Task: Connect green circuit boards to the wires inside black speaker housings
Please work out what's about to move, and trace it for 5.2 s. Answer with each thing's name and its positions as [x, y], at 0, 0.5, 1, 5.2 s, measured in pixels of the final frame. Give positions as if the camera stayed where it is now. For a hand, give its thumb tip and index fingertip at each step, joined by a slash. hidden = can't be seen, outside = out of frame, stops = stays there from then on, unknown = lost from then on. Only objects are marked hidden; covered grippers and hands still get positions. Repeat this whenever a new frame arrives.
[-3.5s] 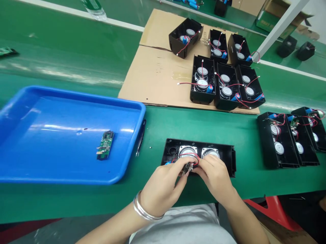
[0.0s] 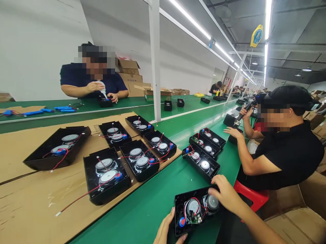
black speaker housing: [199, 209] [202, 210] [200, 213] [170, 188]
right hand: [210, 191]/[211, 186] [212, 176]/[212, 176] [213, 232]/[206, 189] unknown

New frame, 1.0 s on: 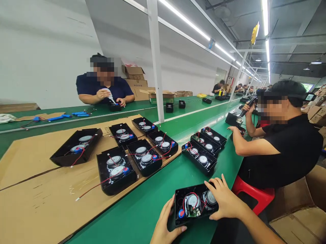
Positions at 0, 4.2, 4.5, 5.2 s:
black speaker housing: [198, 203] [169, 180] stops
black speaker housing: [77, 147] [77, 147] [77, 147] outside

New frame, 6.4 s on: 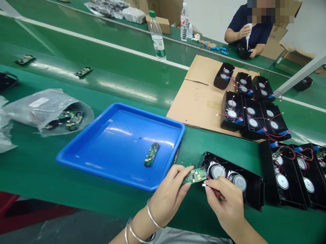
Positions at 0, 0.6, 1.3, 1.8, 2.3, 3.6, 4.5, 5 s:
green circuit board: [196, 176] [196, 180] [189, 189] [190, 192] [203, 205] [223, 185] [217, 183] [223, 181]
left hand: [187, 183]/[195, 169] [193, 189]/[197, 178] [190, 182]/[193, 168] [194, 197]/[196, 179] [202, 207]/[202, 197] [218, 191]/[228, 183] [216, 188]/[216, 177] [221, 188]/[222, 178]
right hand: [209, 185]/[203, 188] [202, 183]/[196, 186] [200, 187]/[193, 187] [198, 194]/[190, 191] [238, 204]/[230, 200] [229, 184]/[226, 186] [232, 174]/[229, 172] [232, 186]/[225, 187]

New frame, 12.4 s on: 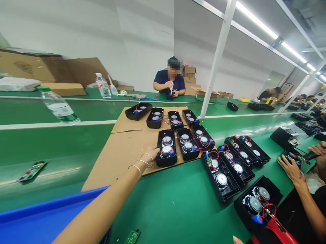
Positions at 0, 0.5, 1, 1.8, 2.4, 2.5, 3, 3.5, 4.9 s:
black speaker housing: [167, 147] [171, 168] [178, 204] stops
green circuit board: [33, 171] [33, 171] [33, 171] [119, 201] [145, 230] [147, 228] [119, 235] [128, 234] outside
right hand: [244, 191]/[244, 182] [193, 213]/[191, 208] [137, 224]/[139, 204] [150, 211]/[147, 219] [153, 229]/[148, 240] [154, 228]/[148, 239] [164, 208]/[156, 208] [146, 224]/[143, 240] [182, 193]/[178, 194]

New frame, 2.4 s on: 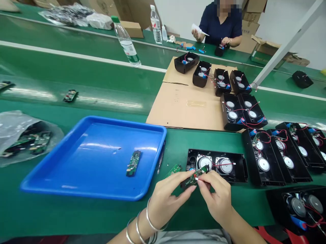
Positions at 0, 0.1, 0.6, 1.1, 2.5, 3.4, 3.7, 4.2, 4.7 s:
green circuit board: [196, 177] [197, 176] [179, 172] [185, 174] [170, 174] [207, 166] stops
left hand: [192, 185]/[198, 171] [194, 188]/[198, 174] [178, 175]/[184, 161] [188, 187]/[193, 162] [174, 180]/[175, 164] [207, 169]/[205, 162] [208, 167]/[205, 158] [208, 170]/[208, 161] [208, 169]/[211, 160]
right hand: [202, 180]/[197, 185] [203, 180]/[197, 185] [212, 168]/[206, 165] [198, 174]/[194, 184] [228, 162]/[223, 161] [221, 164]/[219, 164] [219, 166]/[211, 168] [216, 169]/[213, 176] [214, 167]/[212, 172]

